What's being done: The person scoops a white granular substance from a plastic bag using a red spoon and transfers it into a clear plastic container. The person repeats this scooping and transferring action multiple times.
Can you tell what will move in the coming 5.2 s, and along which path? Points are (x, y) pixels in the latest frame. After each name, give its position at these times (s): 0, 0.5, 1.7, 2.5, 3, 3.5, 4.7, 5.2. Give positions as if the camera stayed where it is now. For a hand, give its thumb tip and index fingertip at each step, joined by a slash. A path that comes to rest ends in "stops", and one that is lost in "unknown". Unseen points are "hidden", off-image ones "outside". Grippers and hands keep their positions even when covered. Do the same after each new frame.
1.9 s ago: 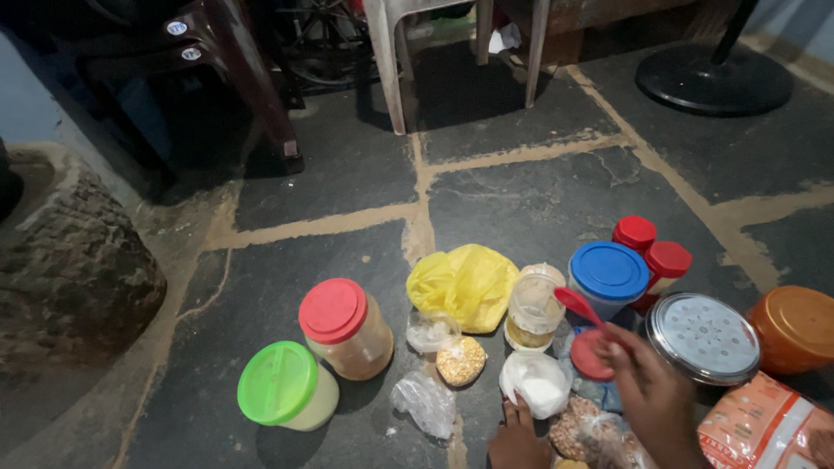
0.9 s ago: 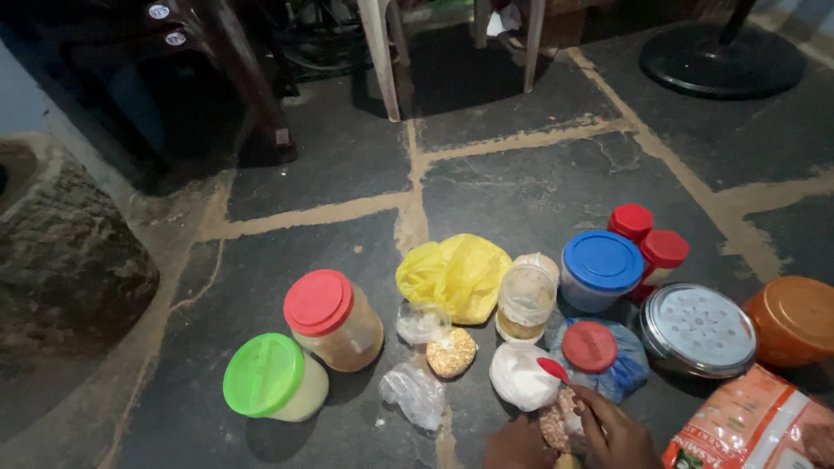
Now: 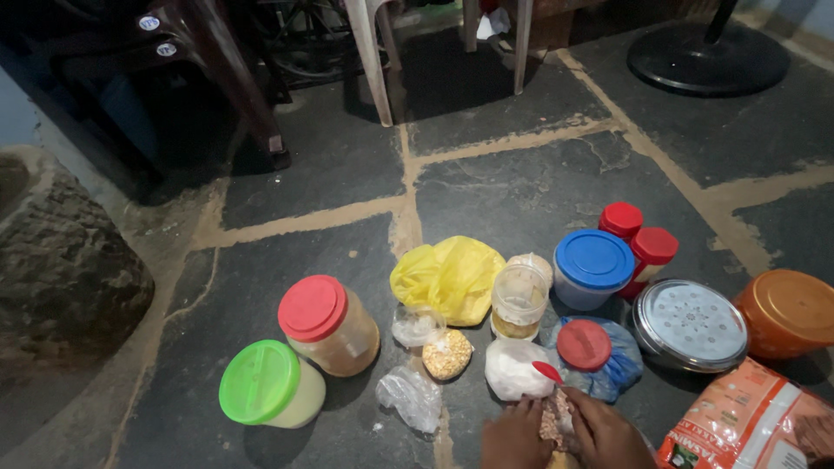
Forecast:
left hand: (548, 449)/(533, 401) (540, 423)/(524, 403) (531, 435)/(492, 384) (528, 430)/(497, 376) (533, 430)/(501, 377) stops

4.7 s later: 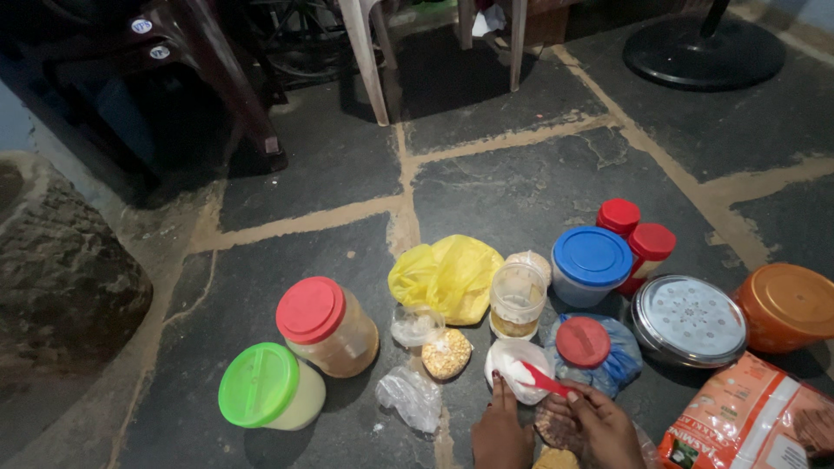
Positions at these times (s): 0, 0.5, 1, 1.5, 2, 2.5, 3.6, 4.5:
red plastic spoon: (542, 382) (544, 380) (543, 381) (547, 368) (555, 340) (542, 294) (558, 374) (539, 377)
right hand: (575, 396)/(563, 383) (576, 397)/(563, 383) (575, 397)/(564, 383) (589, 388)/(576, 374) (603, 362)/(585, 346) (561, 318)/(555, 299) (580, 408)/(575, 387) (557, 409)/(553, 386)

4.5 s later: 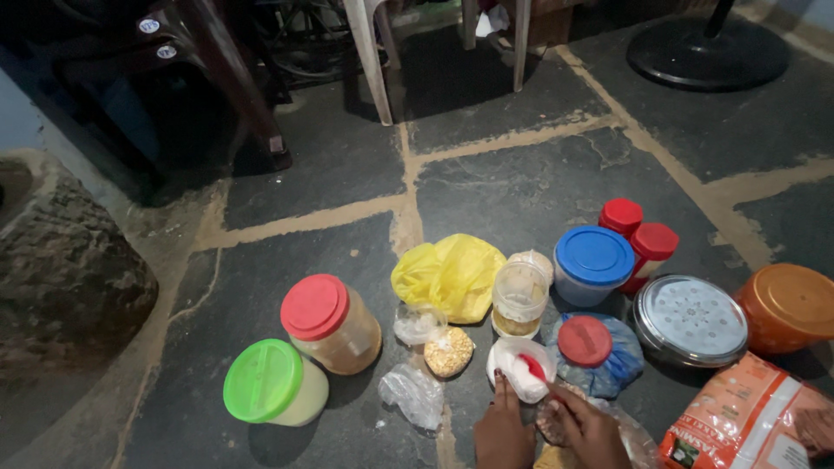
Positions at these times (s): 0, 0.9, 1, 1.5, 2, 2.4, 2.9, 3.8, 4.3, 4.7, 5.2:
right hand: (559, 408)/(554, 384) (560, 405)/(552, 388) (563, 403)/(554, 386) (566, 397)/(555, 385) (569, 398)/(557, 386) (569, 397)/(557, 386) (572, 395)/(561, 385) (568, 397)/(557, 385) (568, 395)/(557, 383) (569, 395)/(558, 384) (575, 391)/(564, 380)

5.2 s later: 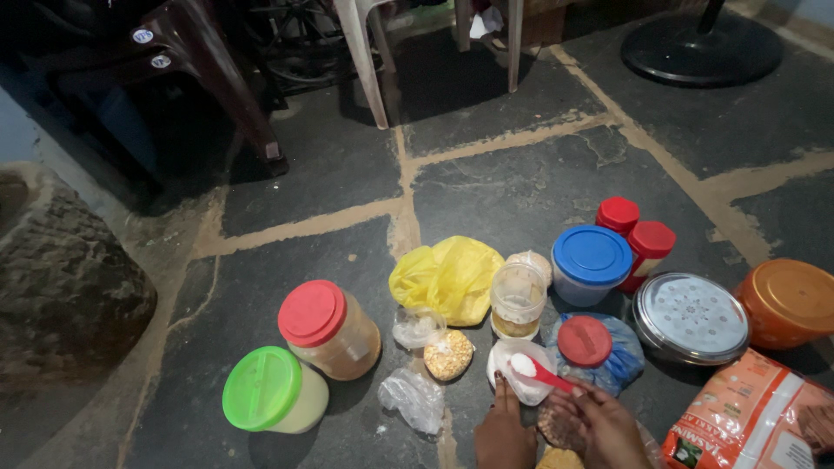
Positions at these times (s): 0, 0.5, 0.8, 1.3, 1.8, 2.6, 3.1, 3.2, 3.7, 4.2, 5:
red plastic spoon: (545, 375) (548, 365) (555, 348) (546, 291) (553, 293) (550, 372) (553, 378) (554, 380) (550, 385) (548, 374) (549, 371)
right hand: (577, 391)/(566, 380) (590, 385)/(577, 372) (608, 371)/(591, 358) (569, 308)/(559, 293) (579, 349)/(577, 321) (570, 423)/(560, 387) (566, 407)/(563, 386) (569, 406)/(567, 390) (571, 399)/(562, 383) (561, 411)/(557, 385) (572, 419)/(558, 385)

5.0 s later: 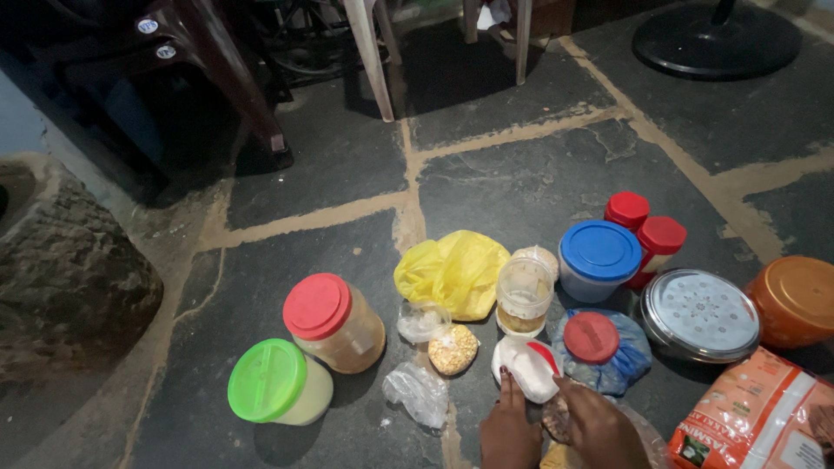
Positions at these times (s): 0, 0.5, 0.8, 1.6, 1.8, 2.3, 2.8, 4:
right hand: (574, 413)/(561, 379) (569, 404)/(561, 375) (568, 397)/(564, 379) (573, 393)/(562, 380) (576, 389)/(565, 380) (577, 387)/(567, 376) (573, 396)/(562, 384) (580, 389)/(568, 378)

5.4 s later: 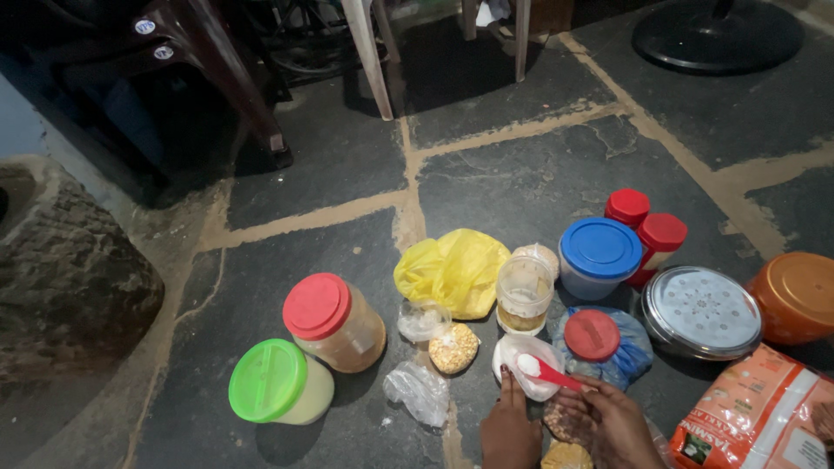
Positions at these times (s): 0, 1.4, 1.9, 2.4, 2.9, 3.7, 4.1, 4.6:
red plastic spoon: (550, 374) (553, 277) (587, 360) (552, 364) (551, 372) (548, 380) stops
right hand: (588, 390)/(574, 379) (576, 321)/(573, 293) (619, 388)/(611, 369) (566, 413)/(562, 378) (570, 420)/(556, 382) (576, 391)/(564, 381) (580, 390)/(571, 378) (581, 390)/(570, 379)

